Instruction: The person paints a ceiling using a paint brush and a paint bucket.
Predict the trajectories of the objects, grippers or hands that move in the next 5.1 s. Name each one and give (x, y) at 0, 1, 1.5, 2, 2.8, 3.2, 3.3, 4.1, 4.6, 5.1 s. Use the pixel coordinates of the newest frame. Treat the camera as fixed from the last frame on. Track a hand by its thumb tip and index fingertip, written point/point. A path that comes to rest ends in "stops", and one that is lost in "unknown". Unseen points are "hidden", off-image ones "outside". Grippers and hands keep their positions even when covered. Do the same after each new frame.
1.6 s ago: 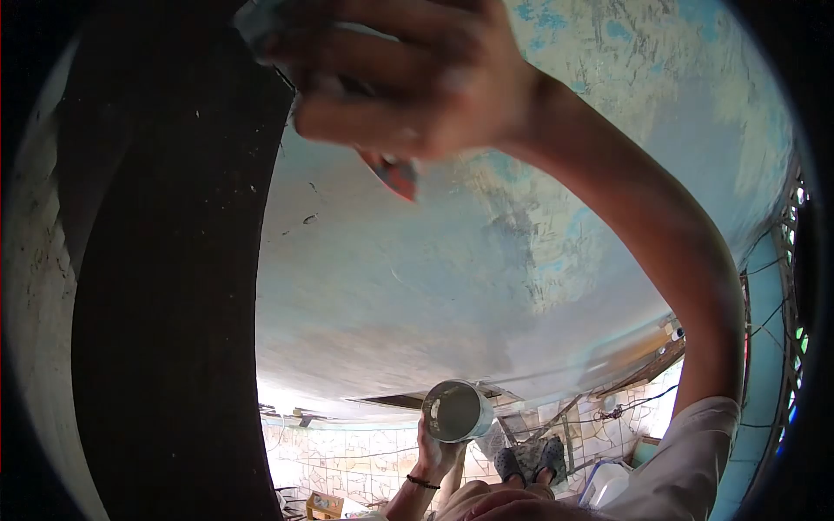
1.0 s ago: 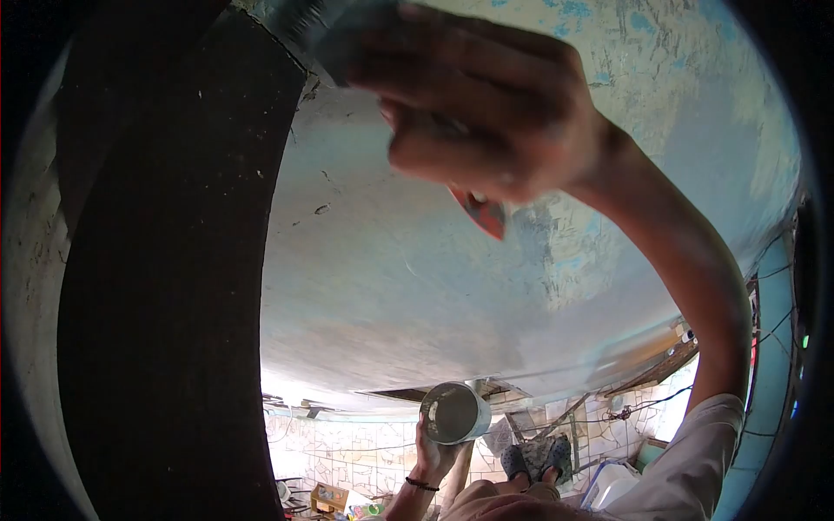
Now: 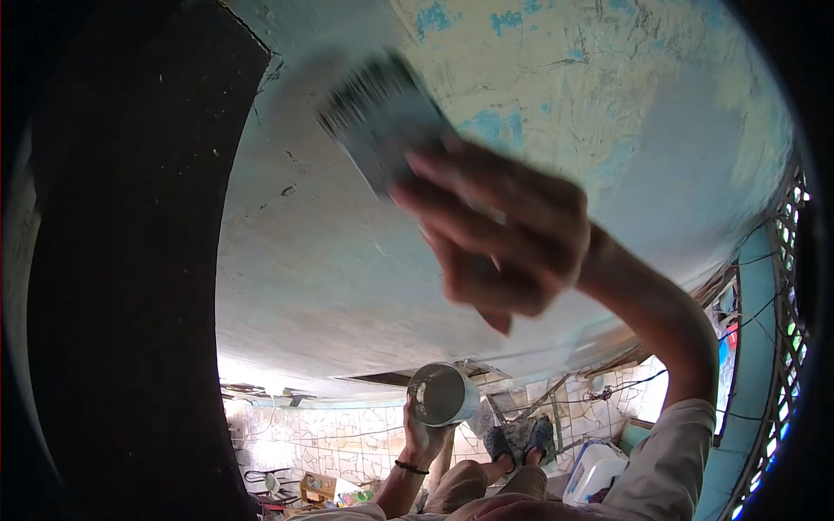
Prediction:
paint brush with red-tipped handle: (412, 176) (509, 169) (486, 174) (509, 222) (511, 307) (537, 306) (544, 288) (539, 326) (580, 259) (552, 307)
left hand: (406, 395)/(438, 380) (407, 396)/(438, 380) (408, 395)/(438, 380) (407, 396)/(438, 381) (407, 396)/(436, 381) (404, 399)/(433, 381) (403, 399)/(432, 380) (405, 395)/(432, 379) (402, 400)/(429, 383) (399, 403)/(421, 387)
right hand: (424, 241)/(466, 232) (514, 190)/(507, 179) (494, 222)/(519, 226) (516, 236)/(516, 242) (510, 332)/(517, 331) (533, 322)/(533, 315) (542, 302)/(545, 298) (539, 343)/(544, 338) (577, 275)/(595, 286) (554, 322)/(563, 326)

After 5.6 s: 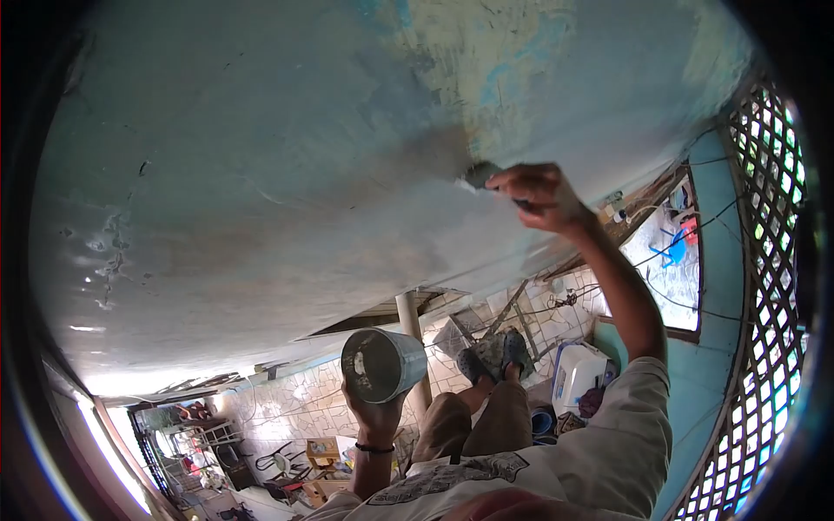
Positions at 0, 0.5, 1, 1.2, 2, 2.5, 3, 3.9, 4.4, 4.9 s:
paint brush with red-tipped handle: (498, 185) (439, 84) (512, 235) (507, 201) hidden hidden outside (459, 145) hidden hidden
left hand: (355, 381)/(365, 351) (347, 368)/(378, 341) (342, 373)/(373, 343) (345, 372)/(378, 343) stops
right hand: (507, 201)/(505, 198) (453, 130)/(505, 137) (513, 250)/(516, 247) (513, 220)/(508, 211) unknown

